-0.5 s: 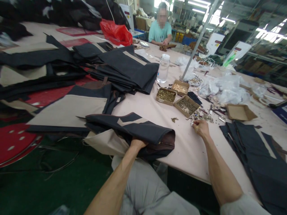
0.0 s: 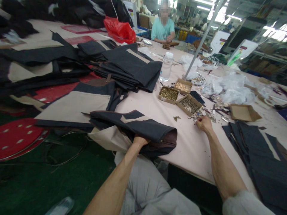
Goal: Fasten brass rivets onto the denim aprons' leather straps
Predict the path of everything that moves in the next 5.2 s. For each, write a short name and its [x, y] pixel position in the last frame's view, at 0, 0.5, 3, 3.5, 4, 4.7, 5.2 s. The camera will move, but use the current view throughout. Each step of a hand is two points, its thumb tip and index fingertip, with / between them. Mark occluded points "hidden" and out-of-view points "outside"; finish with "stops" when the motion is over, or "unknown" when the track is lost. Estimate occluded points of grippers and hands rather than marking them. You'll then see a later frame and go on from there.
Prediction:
dark denim apron with beige pocket and brass rivets: hidden [145, 132] [142, 139] [144, 134] [137, 137] [148, 147] [151, 149]
right hand: [198, 122]/[197, 123] [198, 125]/[200, 127] [165, 153]/[165, 153] [170, 110]/[174, 116] [169, 114]/[173, 119] [173, 129]/[172, 129] [175, 124]/[179, 129]

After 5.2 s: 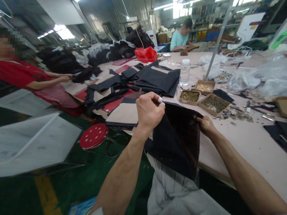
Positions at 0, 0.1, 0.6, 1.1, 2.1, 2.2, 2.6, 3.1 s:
dark denim apron with beige pocket and brass rivets: [173, 137] [173, 138] [179, 141] [179, 151] [188, 141] [188, 142] [186, 141] [183, 143]
left hand: [162, 105]/[161, 103] [163, 104]/[163, 102] [177, 110]/[178, 109] [154, 162]/[151, 166] [156, 122]/[158, 123] [162, 119]/[165, 122] [181, 132]/[178, 128] [165, 146]/[162, 150]
right hand: [194, 119]/[199, 124] [195, 119]/[199, 123] [196, 120]/[197, 121] [209, 127]/[203, 118] unknown

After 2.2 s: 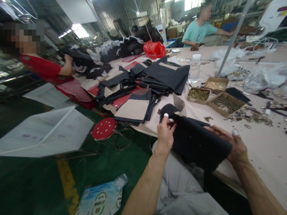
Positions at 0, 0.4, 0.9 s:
dark denim apron with beige pocket and brass rivets: [195, 141] [192, 139] [189, 142]
left hand: [168, 116]/[171, 119] [188, 131]/[184, 125] [170, 143]/[166, 146]
right hand: [238, 133]/[213, 121] [205, 138]/[207, 127] [196, 128]/[196, 129]

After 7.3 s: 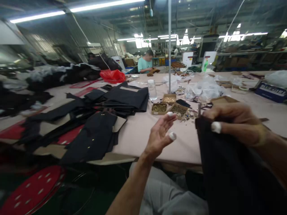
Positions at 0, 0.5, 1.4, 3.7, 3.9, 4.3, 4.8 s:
dark denim apron with brown leather tabs: [235, 173] [199, 194] [188, 212] hidden hidden hidden outside
left hand: [175, 136]/[173, 118] [163, 164]/[161, 161] [151, 179]/[153, 175] unknown
right hand: [210, 133]/[207, 129] [181, 147]/[177, 140] [170, 158]/[168, 150] unknown

